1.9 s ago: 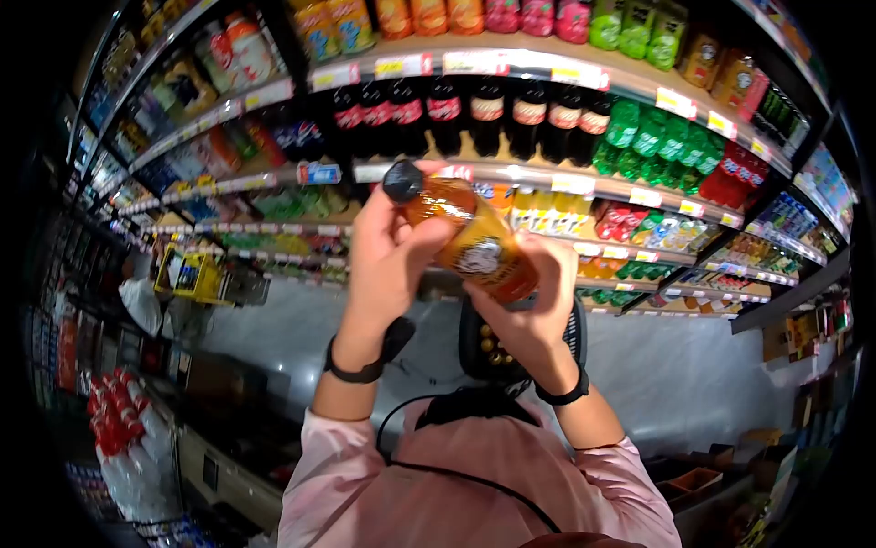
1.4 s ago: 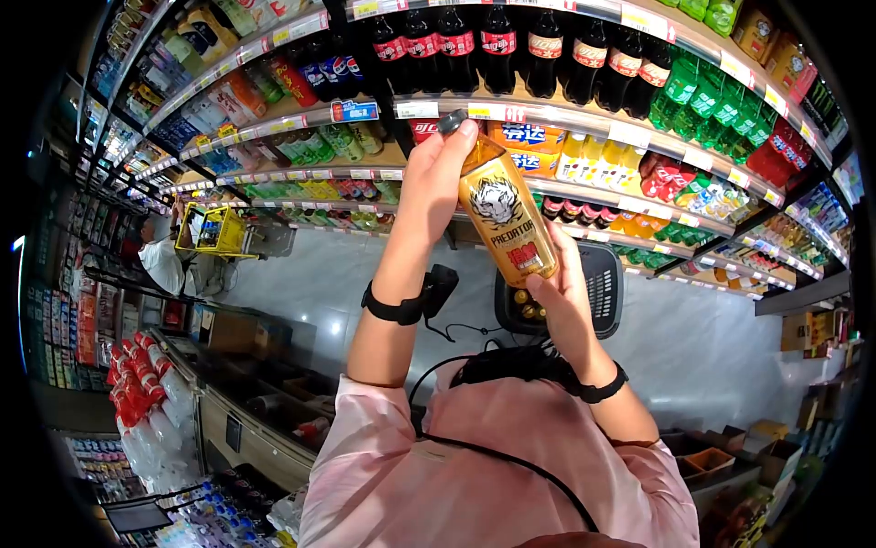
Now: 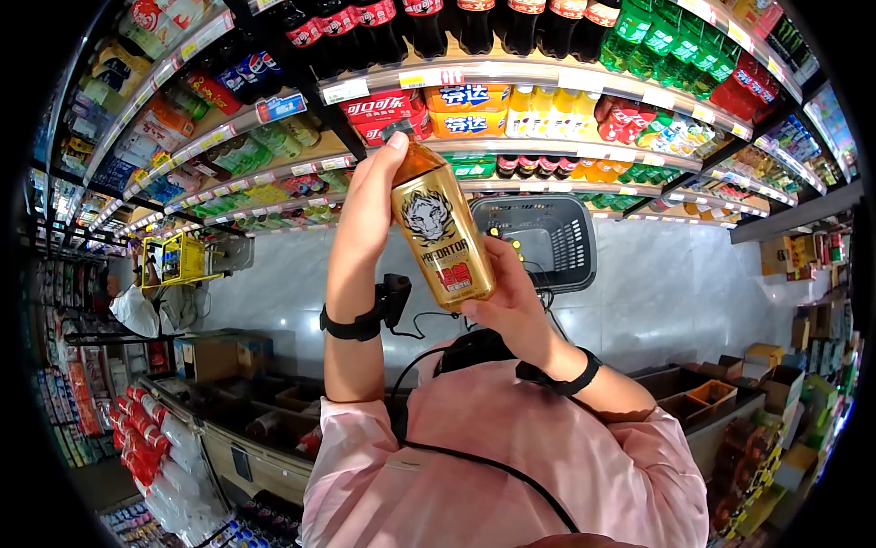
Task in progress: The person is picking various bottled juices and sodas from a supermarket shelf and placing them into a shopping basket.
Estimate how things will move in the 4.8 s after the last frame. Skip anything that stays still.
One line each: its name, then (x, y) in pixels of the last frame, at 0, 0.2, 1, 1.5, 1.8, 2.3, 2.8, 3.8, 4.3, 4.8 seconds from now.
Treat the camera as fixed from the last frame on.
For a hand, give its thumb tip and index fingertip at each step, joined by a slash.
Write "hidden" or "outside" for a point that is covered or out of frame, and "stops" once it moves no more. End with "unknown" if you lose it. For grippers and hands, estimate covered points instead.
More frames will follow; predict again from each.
gold Predator drink bottle: (438, 223) (454, 232) (507, 271) (536, 236) (534, 226) (520, 224) (523, 223) hidden hidden hidden
left hand: (396, 132)/(436, 157) (425, 144)/(439, 172) (504, 268)/(503, 254) (530, 242)/(528, 228) (531, 229)/(530, 220) (518, 230)/(515, 223) (513, 242)/(516, 242) (441, 240)/(435, 240) (556, 247)/(555, 236) (557, 238)/(559, 230)
right hand: (461, 304)/(468, 235) (465, 294)/(470, 236) (518, 313)/(518, 285) (536, 258)/(542, 235) (530, 237)/(534, 231) (519, 232)/(517, 223) (523, 242)/(521, 236) (593, 237)/(589, 231) (753, 118)/(755, 110) unknown

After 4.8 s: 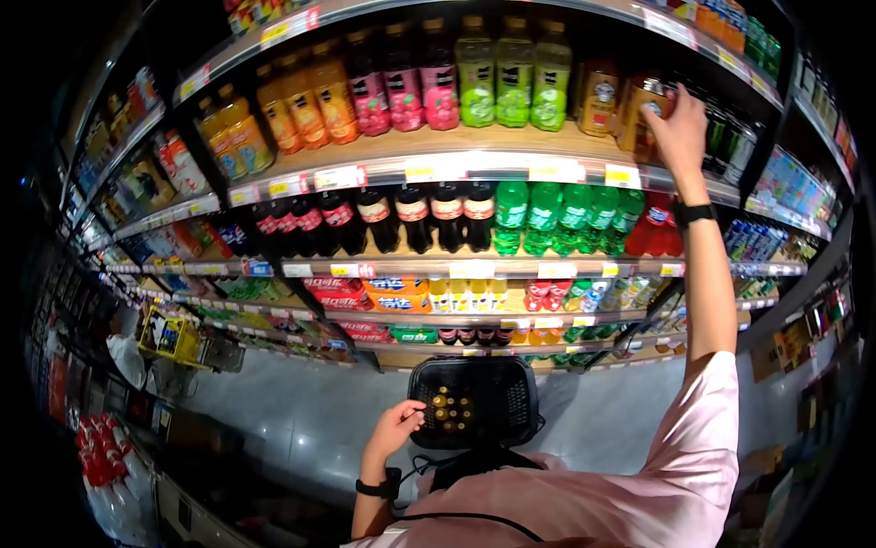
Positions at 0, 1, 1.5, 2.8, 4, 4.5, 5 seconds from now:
gold Predator drink bottle: (642, 115) (638, 110) (546, 344) (493, 359) (493, 366) (488, 370) (482, 372)
left hand: (425, 408)/(431, 402) (407, 425)/(411, 418) (428, 362)/(429, 332) (479, 289)/(478, 314) (481, 300)/(483, 304) (474, 301)/(481, 317) (470, 304)/(479, 313)
right hand: (658, 108)/(691, 89) (631, 103)/(657, 75) (548, 347)/(587, 296) (520, 382)/(513, 352) (521, 393)/(512, 360) (518, 395)/(508, 363) (512, 396)/(504, 364)

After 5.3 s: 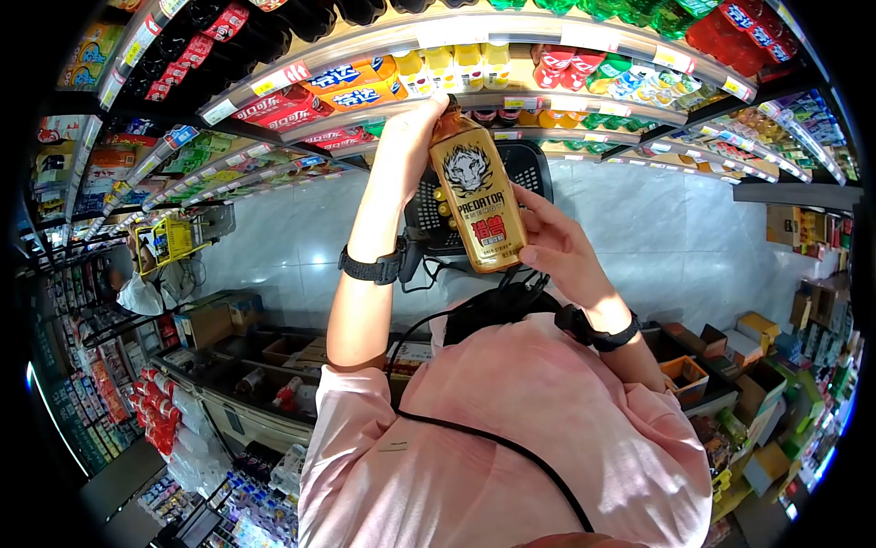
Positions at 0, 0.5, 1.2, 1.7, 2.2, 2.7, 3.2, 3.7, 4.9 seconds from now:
gold Predator drink bottle: (475, 188) (443, 199) (259, 313) (177, 415) (383, 243) (491, 214) (486, 215) (482, 206) hidden
left hand: (436, 90)/(460, 107) (380, 129)/(406, 133) (248, 256)/(271, 275) (147, 355)/(173, 363) (365, 242)/(358, 242) (490, 220)/(488, 211) (485, 228)/(482, 221) (473, 217)/(475, 216) (383, 238)/(382, 234)
right hand: (526, 248)/(508, 181) (560, 198)/(532, 182) (742, 324)/(741, 317) (695, 254)/(696, 249) (523, 232)/(528, 225) (492, 220)/(492, 216) (485, 227)/(484, 224) (497, 220)/(494, 215) unknown

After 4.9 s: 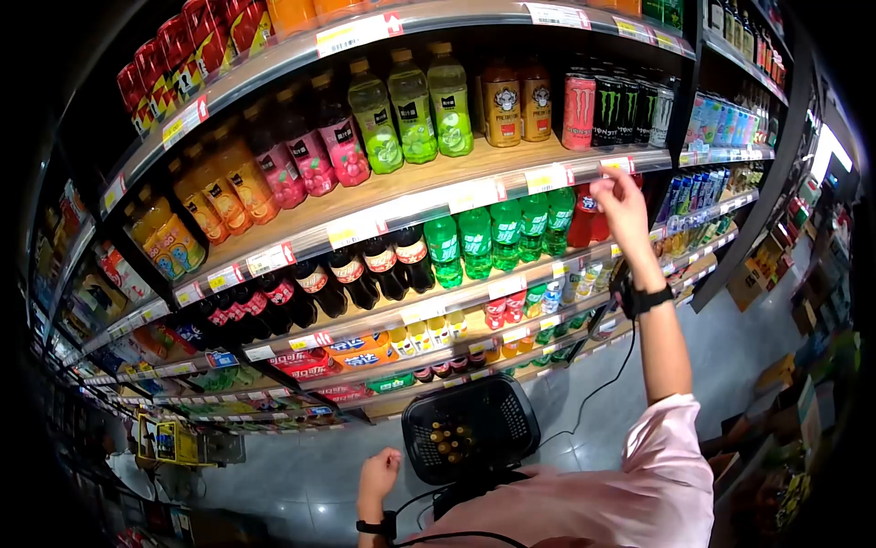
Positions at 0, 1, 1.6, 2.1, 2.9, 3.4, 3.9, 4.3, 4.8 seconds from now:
green Sprite bottle with yellow cap: (558, 219) (558, 219) (558, 219) (558, 219) (562, 225) (590, 235) (466, 424) (462, 413) (471, 449)
left hand: (397, 456)/(396, 454) (412, 457)/(410, 452) (398, 472)/(396, 467) (394, 472)/(394, 472) (406, 475)/(407, 468) (410, 463)/(407, 453) (462, 406)/(452, 385) (425, 385)/(426, 380) (436, 428)/(435, 429)
right hand: (594, 184)/(597, 166) (556, 120)/(564, 91) (477, 70)/(486, 32) (558, 198)/(561, 200) (562, 206)/(576, 193) (603, 228)/(620, 202) (461, 418)/(464, 390) (489, 442)/(480, 414) (506, 461)/(495, 449)

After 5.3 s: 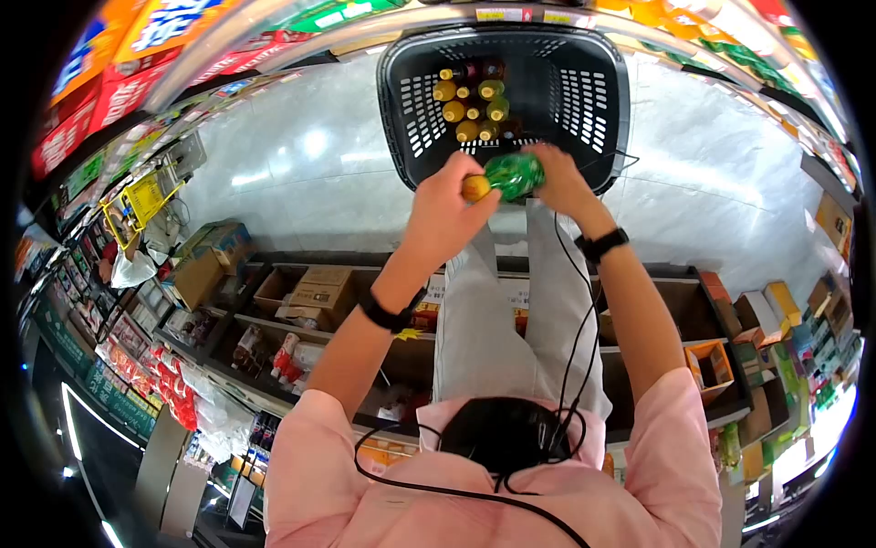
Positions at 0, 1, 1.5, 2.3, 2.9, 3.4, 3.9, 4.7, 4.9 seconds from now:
green Sprite bottle with yellow cap: (509, 177) (514, 109) stops
green Sprite bottle with yellow cap: hidden hidden hidden hidden hidden hidden hidden (647, 408) (624, 336)
left hand: (496, 190)/(478, 173) (524, 121)/(509, 111) (507, 134)/(498, 125) (341, 305)/(341, 311) (358, 298)/(362, 296) (365, 302)/(373, 299) (241, 288)/(271, 305) (628, 432)/(643, 401) (620, 347)/(625, 320)
right hand: (532, 180)/(524, 140) (522, 135)/(517, 111) (535, 139)/(535, 121) (718, 297)/(726, 269) unknown

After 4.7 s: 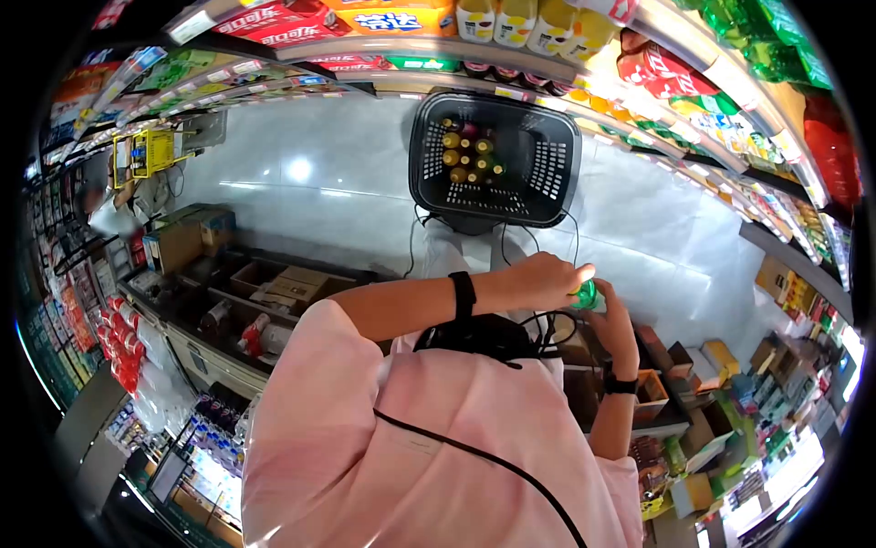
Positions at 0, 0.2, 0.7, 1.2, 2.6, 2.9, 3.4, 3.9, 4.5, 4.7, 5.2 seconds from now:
green Sprite bottle with yellow cap: (584, 292) (561, 266) (506, 158) (500, 162) (499, 146) stops
green Sprite bottle with yellow cap: hidden hidden hidden hidden hidden (798, 61) (822, 152) (636, 240) (522, 236) (490, 198) (510, 150)
left hand: (576, 296)/(580, 272) (563, 272)/(565, 254) (514, 163)/(512, 153) (509, 158)/(510, 159) (463, 219)/(465, 200) (458, 230)/(459, 212) (445, 229)/(446, 216) (410, 144)/(420, 123) (498, 240)/(484, 205) (483, 203)/(465, 194) (507, 165)/(504, 153)
right hand: (586, 306)/(596, 275) (577, 275)/(584, 255) (517, 164)/(514, 148) (503, 169)/(505, 156) unknown

